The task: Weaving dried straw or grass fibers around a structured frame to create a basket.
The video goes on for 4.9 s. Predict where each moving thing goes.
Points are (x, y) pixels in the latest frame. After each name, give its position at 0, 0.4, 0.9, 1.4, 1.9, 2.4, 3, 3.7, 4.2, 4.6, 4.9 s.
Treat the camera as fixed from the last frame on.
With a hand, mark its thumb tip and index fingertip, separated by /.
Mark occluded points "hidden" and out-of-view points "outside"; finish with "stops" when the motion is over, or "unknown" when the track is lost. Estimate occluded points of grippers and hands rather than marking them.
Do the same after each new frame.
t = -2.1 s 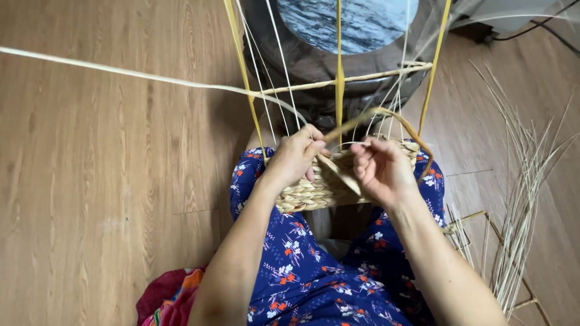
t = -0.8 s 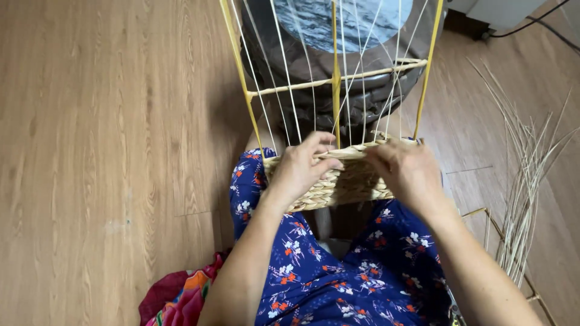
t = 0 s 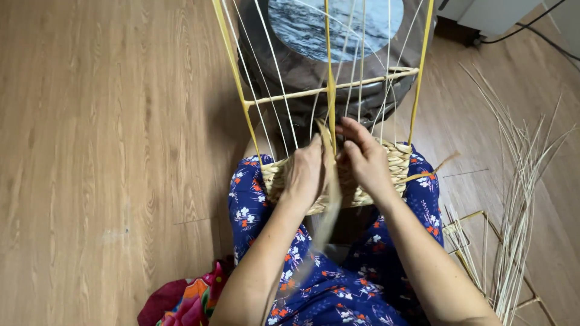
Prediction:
partly woven straw basket on a yellow frame: (335, 158) (333, 162) (336, 161) (334, 160) (336, 158) (337, 154) (335, 157) (335, 158) (340, 155) (341, 146) (340, 131)
left hand: (330, 147)/(325, 148) (330, 151)/(331, 146) (313, 141)/(314, 142) (310, 145)/(307, 139) (333, 167)/(346, 150) (345, 152)/(341, 146) (342, 146)/(338, 140) (351, 150)/(354, 145) (356, 141)/(354, 136) (359, 131)/(357, 130) (358, 114)/(358, 112)
right hand: (344, 141)/(344, 123) (337, 141)/(338, 138) (348, 153)/(351, 150) (412, 151)/(402, 155) (372, 191)/(376, 183) (365, 152)/(357, 139) (403, 120)/(397, 119) (372, 148)/(374, 140) (402, 141)/(403, 145) (415, 135)/(414, 138) (427, 121)/(420, 120)

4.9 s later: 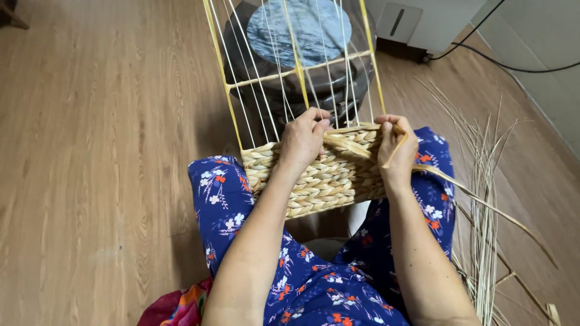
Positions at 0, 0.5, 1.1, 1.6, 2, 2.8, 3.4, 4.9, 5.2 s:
partly woven straw basket on a yellow frame: (314, 136) (314, 122) (314, 134) (313, 168) (310, 157) (311, 160) (311, 159) (312, 156) (313, 152)
left hand: (327, 119)/(328, 117) (326, 106)/(329, 107) (321, 119)/(324, 121) (322, 154)/(325, 155) (320, 145)/(320, 145) (319, 145)/(320, 145) (319, 145)/(317, 144) (336, 150)/(331, 151) (323, 148)/(320, 143)
right hand: (387, 121)/(382, 120) (387, 107)/(381, 105) (382, 119)/(376, 115) (385, 161)/(378, 157) (390, 147)/(385, 143) (389, 146)/(383, 142) (390, 150)/(385, 143) (392, 116)/(387, 108) (341, 139)/(334, 128)

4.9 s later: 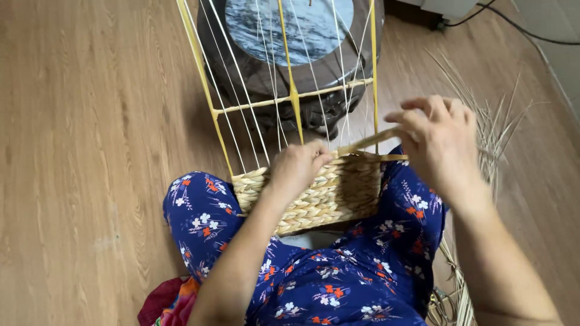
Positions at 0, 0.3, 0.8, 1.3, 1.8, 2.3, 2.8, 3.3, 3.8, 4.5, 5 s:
left hand: (332, 160)/(327, 159) (318, 158)/(315, 151) (311, 158)/(315, 153) (322, 146)/(320, 148) (338, 158)/(341, 155) (330, 157)/(322, 148) (342, 155)/(338, 156) (332, 152)/(331, 148) (339, 151)/(338, 150) (347, 146)/(342, 149) (344, 144)/(341, 148)
right hand: (392, 134)/(387, 125) (337, 149)/(330, 137) (349, 134)/(348, 137) (339, 177)/(329, 175) (376, 151)/(374, 131) (354, 172)/(365, 164) (361, 150)/(357, 142) (358, 130)/(361, 126) (369, 153)/(353, 156) (393, 166)/(403, 159) (487, 174)/(494, 165)

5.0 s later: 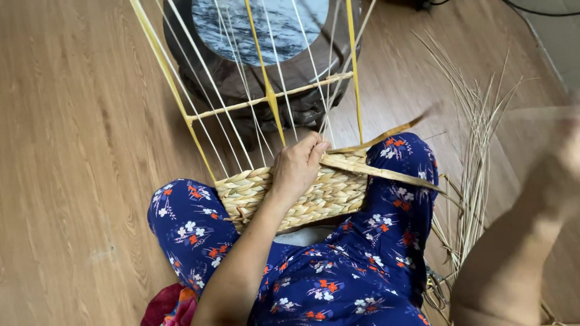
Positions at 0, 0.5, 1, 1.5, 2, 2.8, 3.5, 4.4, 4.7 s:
long flat dried straw strand: hidden hidden hidden hidden hidden hidden (197, 235) (454, 171) (438, 169)
left hand: (327, 142)/(325, 146) (331, 148)/(327, 146) (323, 140)/(328, 146) (132, 210)/(129, 207) (178, 281)/(184, 285) (169, 259)/(172, 259) (276, 176)/(278, 164) (330, 148)/(326, 143) (326, 153)/(324, 150)
right hand: (472, 161)/(479, 152) (444, 212)/(446, 186) (353, 158)/(354, 147) (355, 155)/(357, 143) (353, 152)/(355, 146) (354, 153)/(356, 147) (357, 153)/(359, 145) (526, 112)/(511, 111) unknown

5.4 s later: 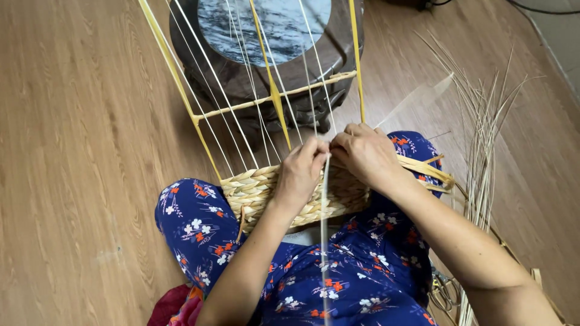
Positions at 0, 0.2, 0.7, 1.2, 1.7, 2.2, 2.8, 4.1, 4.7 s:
long flat dried straw strand: (408, 165) (394, 161) (421, 167) (422, 164) (370, 157) (377, 165) (363, 162) (396, 132) hidden
left hand: (330, 156)/(325, 152) (330, 146)/(323, 142) (334, 149)/(336, 143) (333, 150)/(327, 147) (331, 146)/(332, 142) (344, 146)/(351, 141) (345, 141)/(335, 125) (351, 140)/(348, 143) (353, 138)/(356, 141)
right hand: (334, 156)/(339, 143) (442, 136)/(434, 102) (360, 174)/(363, 160) (360, 147)/(345, 127) (434, 113)/(430, 120) (382, 149)/(382, 133) (372, 176)/(377, 167) (399, 152)/(393, 151) (370, 155)/(371, 144)

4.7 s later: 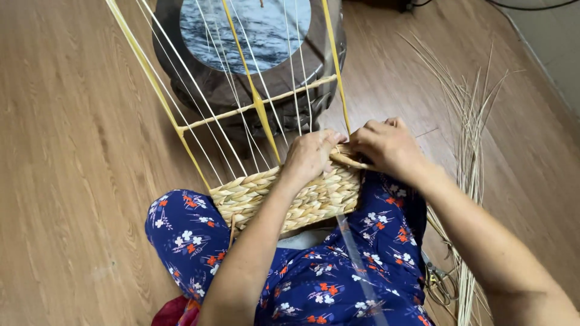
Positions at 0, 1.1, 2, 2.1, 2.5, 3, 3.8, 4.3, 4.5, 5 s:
left hand: (337, 138)/(341, 141) (340, 147)/(333, 146) (334, 135)/(340, 134) (332, 133)/(339, 130) (294, 113)/(306, 114) (330, 156)/(294, 133) (355, 135)/(354, 130) (349, 133)/(350, 127) (341, 132)/(344, 122) (332, 125)/(330, 123)
right hand: (355, 154)/(355, 142) (353, 131)/(336, 120) (359, 127)/(357, 127) (359, 125)/(352, 122) (380, 104)/(374, 105) (478, 79)/(459, 97) (363, 151)/(369, 129) (355, 134)/(355, 128) (345, 131)/(352, 118) (348, 147)/(334, 137)

